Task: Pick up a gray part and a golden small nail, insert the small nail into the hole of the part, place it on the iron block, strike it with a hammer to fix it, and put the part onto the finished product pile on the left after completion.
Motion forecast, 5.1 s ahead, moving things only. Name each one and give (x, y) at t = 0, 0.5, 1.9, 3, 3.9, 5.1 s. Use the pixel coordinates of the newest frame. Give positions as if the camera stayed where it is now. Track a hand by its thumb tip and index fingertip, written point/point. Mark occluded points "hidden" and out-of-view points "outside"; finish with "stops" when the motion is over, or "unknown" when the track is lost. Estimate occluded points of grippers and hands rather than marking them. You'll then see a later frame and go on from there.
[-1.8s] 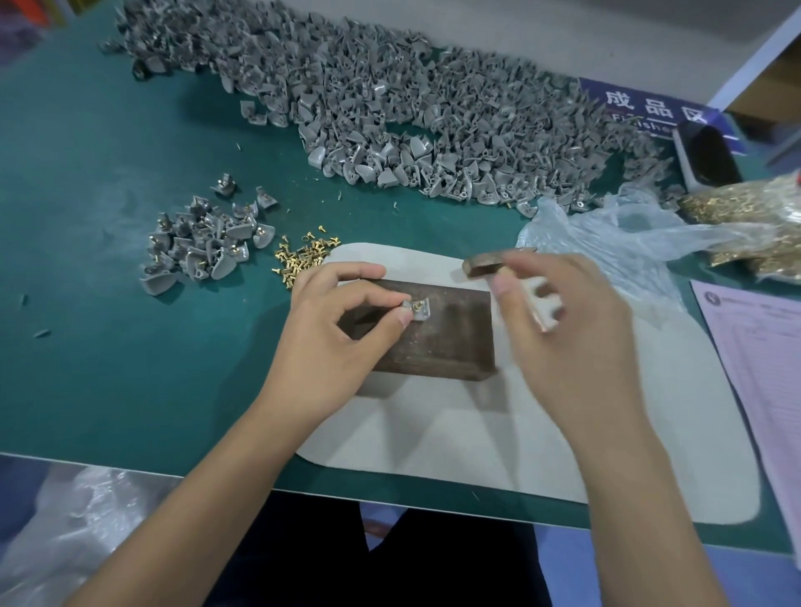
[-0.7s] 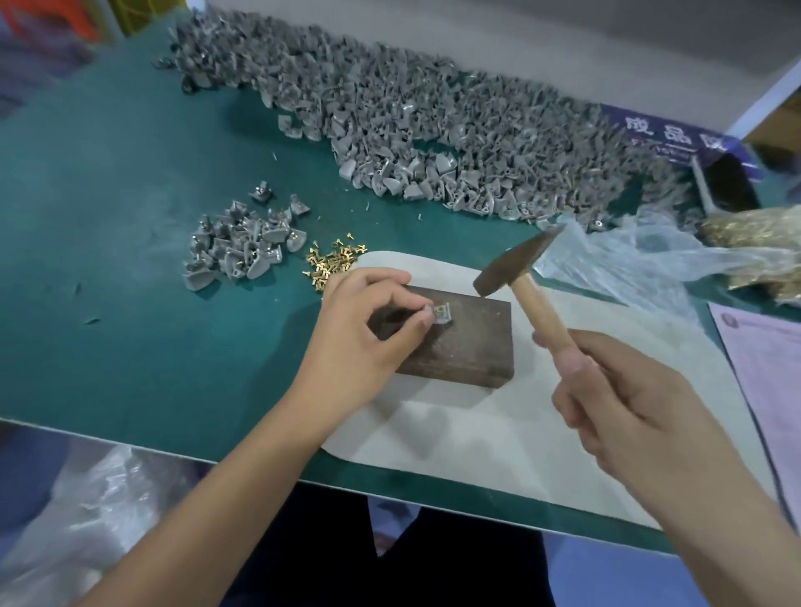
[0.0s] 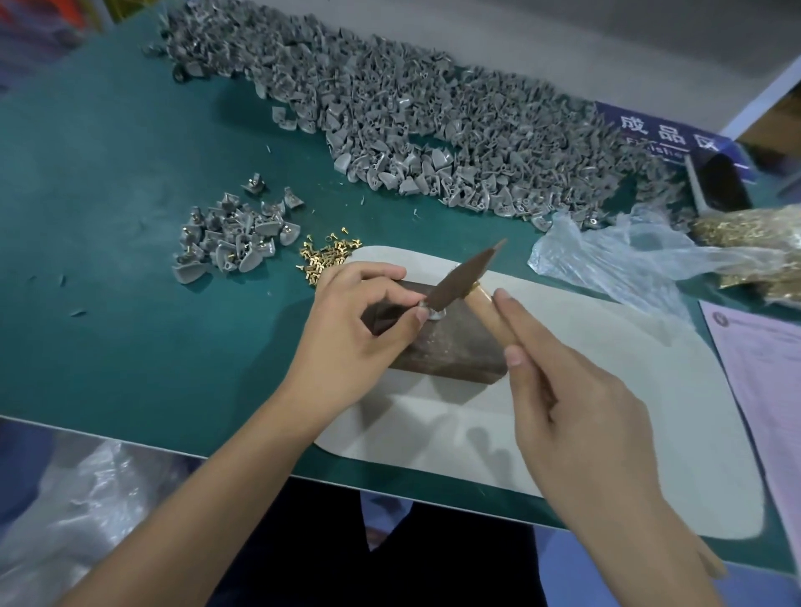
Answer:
wooden-handled hammer: (493, 319) (501, 311) (492, 320) (481, 314) (405, 260) (423, 280)
small gray part: (434, 312) (433, 307) (427, 310) (418, 303) (353, 292) (361, 304)
left hand: (422, 310)/(424, 303) (418, 310)/(419, 305) (414, 310)/(414, 302) (406, 304)/(416, 296) (338, 300)/(336, 294) (347, 309)/(345, 303)
right hand: (519, 355)/(505, 290) (524, 353)/(517, 287) (521, 354)/(510, 291) (511, 351)/(502, 290) (437, 269)/(424, 236) (464, 297)/(446, 252)

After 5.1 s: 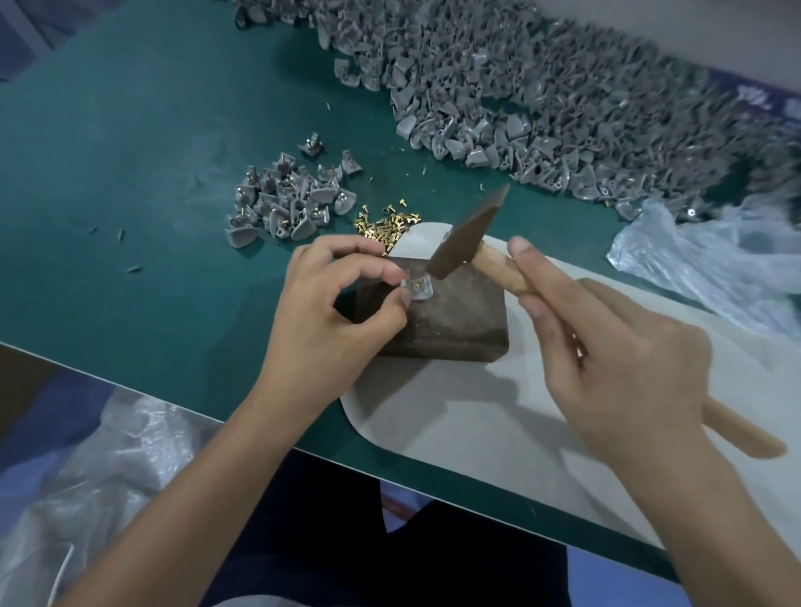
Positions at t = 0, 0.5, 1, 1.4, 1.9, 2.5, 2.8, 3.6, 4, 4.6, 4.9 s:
wooden-handled hammer: (503, 273) (507, 271) (496, 275) (497, 281) (516, 263) (564, 269) (623, 293) (610, 315) stops
small gray part: (419, 288) (427, 279) (424, 280) (424, 280) (427, 277) (427, 277) (432, 279) (429, 241) (301, 217) hidden hidden
left hand: (403, 293)/(402, 285) (416, 280)/(416, 274) (412, 277)/(411, 271) (415, 276)/(413, 271) (414, 277)/(412, 271) (413, 275)/(415, 274) (417, 278)/(423, 274) (417, 246)/(417, 242) (295, 220)/(283, 217) (276, 217)/(262, 209) (281, 226)/(278, 216)
right hand: (543, 294)/(529, 240) (534, 307)/(529, 243) (526, 305)/(516, 249) (529, 313)/(523, 252) (543, 297)/(542, 234) (581, 287)/(599, 243) (611, 312)/(615, 300) (503, 268)/(491, 260) (368, 232)/(360, 231) (324, 255)/(341, 257) (337, 249)/(341, 254)

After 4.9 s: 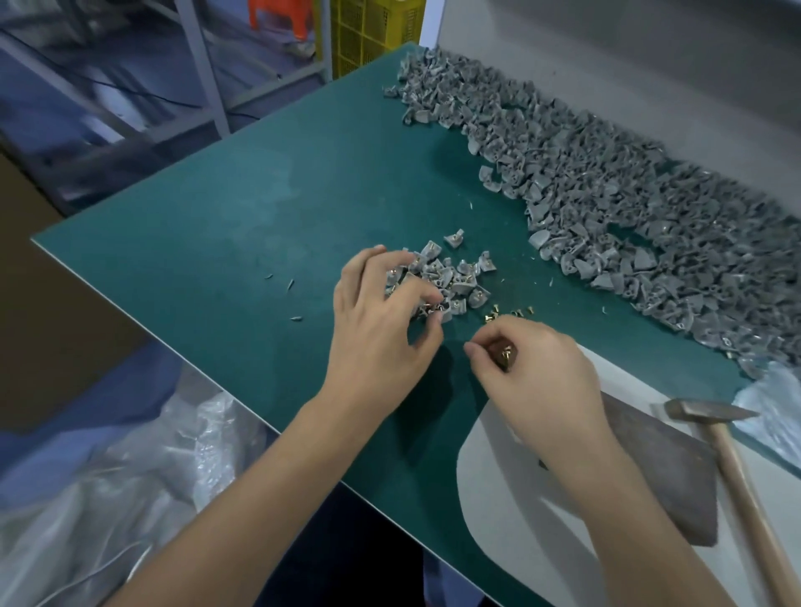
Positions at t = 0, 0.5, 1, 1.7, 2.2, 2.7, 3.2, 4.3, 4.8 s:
handful of gray parts: (645, 278) (645, 278) (645, 278) (666, 281) (666, 275) (669, 287) (656, 307) (586, 300) (635, 319)
left hand: (431, 314)/(430, 304) (497, 343)/(495, 328) (611, 339)/(620, 332) (709, 337)/(705, 262) (731, 338)/(728, 268) (735, 336)/(740, 291) (690, 329)/(689, 311) (609, 259)/(608, 242) (620, 307)/(621, 273)
right hand: (474, 345)/(476, 351) (589, 312)/(591, 332) (676, 360)/(675, 375) (699, 365)/(698, 382) (695, 365)/(697, 378) (691, 366)/(690, 377) (692, 366)/(692, 380) (612, 328)/(618, 333) (674, 353)/(674, 358)

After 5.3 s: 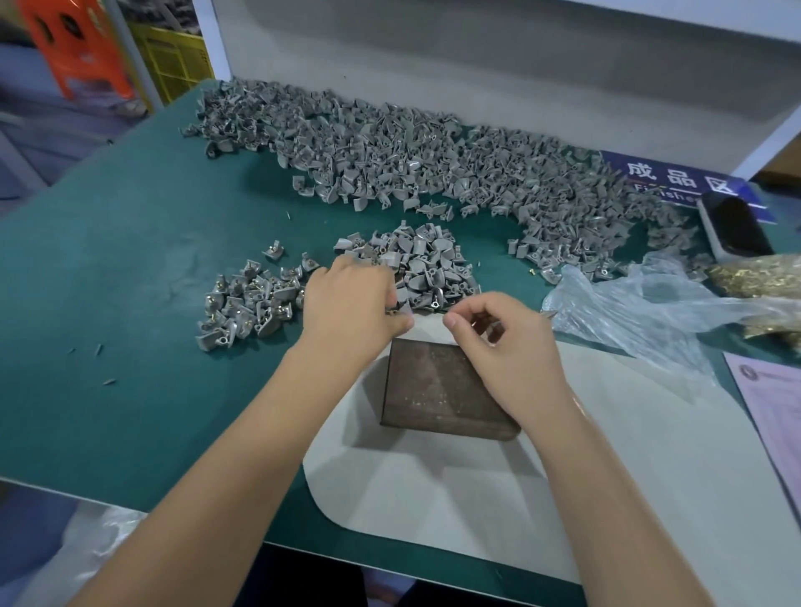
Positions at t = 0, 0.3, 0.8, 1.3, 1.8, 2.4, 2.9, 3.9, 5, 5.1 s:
small gray part: hidden hidden (431, 289) (404, 302) (429, 334) (424, 332) (422, 326) (441, 341) (440, 349) (439, 347)
left hand: (416, 310)/(390, 297) (414, 298)/(401, 296) (426, 298)/(437, 283) (421, 315)/(422, 299) (426, 330)/(434, 320) (429, 337)/(438, 312) (427, 328)/(431, 311) (429, 351)/(433, 331) (428, 351)/(432, 340) (427, 350)/(431, 339)
right hand: (451, 318)/(451, 321) (449, 321)/(452, 324) (477, 296)/(469, 314) (480, 316)/(477, 326) (455, 347)/(450, 330) (454, 345)/(451, 350) (469, 333)/(461, 328) (458, 338)/(457, 342) (454, 353)/(452, 357) (453, 351)/(450, 356)

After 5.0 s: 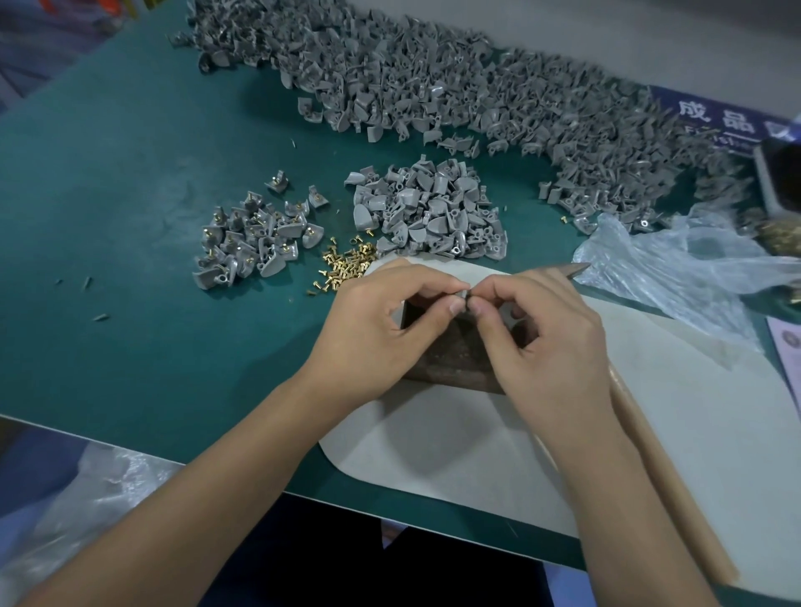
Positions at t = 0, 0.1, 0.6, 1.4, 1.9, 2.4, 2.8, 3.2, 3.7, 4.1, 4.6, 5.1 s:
wooden-handled hammer: (622, 398) (622, 398) (570, 306) (604, 309) (522, 321) (536, 313) (538, 311) (546, 309) (517, 326) (518, 326) (535, 327) (540, 322)
small gray part: (463, 297) (463, 295) (468, 308) (449, 308) stops
small golden nail: hidden hidden (470, 305) (449, 306) stops
left hand: (449, 299)/(455, 286) (449, 298)/(454, 285) (456, 308)/(457, 301) (434, 311)/(432, 308) (438, 314)/(434, 311) (439, 313)/(435, 310) (440, 313)/(437, 313) (440, 312)/(438, 310) (440, 311)/(438, 306) stops
right hand: (479, 302)/(476, 306) (478, 300)/(474, 305) (574, 315)/(574, 295) (633, 350)/(626, 320) (567, 355)/(548, 294) (579, 364)/(570, 299) (577, 357)/(569, 295) (583, 354)/(575, 294) (567, 366)/(558, 303) (567, 367)/(557, 302) (576, 372)/(569, 311) (580, 367)/(579, 305)

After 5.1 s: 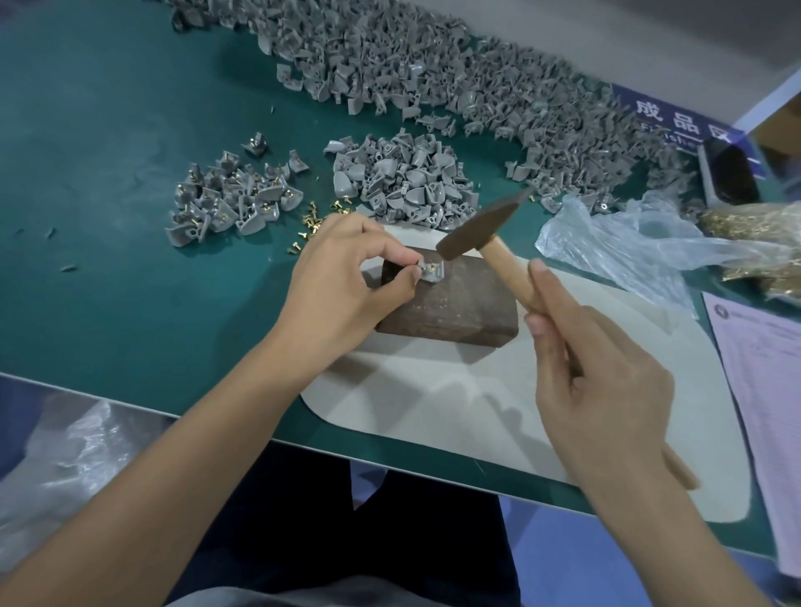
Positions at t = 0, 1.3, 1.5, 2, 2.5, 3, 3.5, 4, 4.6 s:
wooden-handled hammer: (511, 273) (499, 274) (506, 272) (552, 250) (523, 276) (524, 294) stops
small gray part: (431, 270) (432, 269) (432, 269) (431, 266) (399, 245) (264, 208) hidden hidden hidden
small golden nail: (431, 268) (432, 266) (432, 267) (431, 263) (397, 243) hidden hidden hidden hidden
left hand: (417, 266)/(418, 261) (414, 266)/(416, 261) (416, 266)/(417, 261) (417, 266)/(417, 258) (381, 249)/(383, 248) (260, 207)/(257, 203) (290, 202)/(302, 179) (352, 182)/(344, 157) (266, 131)/(270, 133)
right hand: (544, 316)/(545, 260) (536, 313)/(530, 260) (540, 314)/(537, 258) (563, 286)/(557, 266) (533, 313)/(541, 277) (353, 216)/(340, 213) (356, 213)/(342, 215) (385, 191)/(367, 192) (385, 186)/(363, 186)

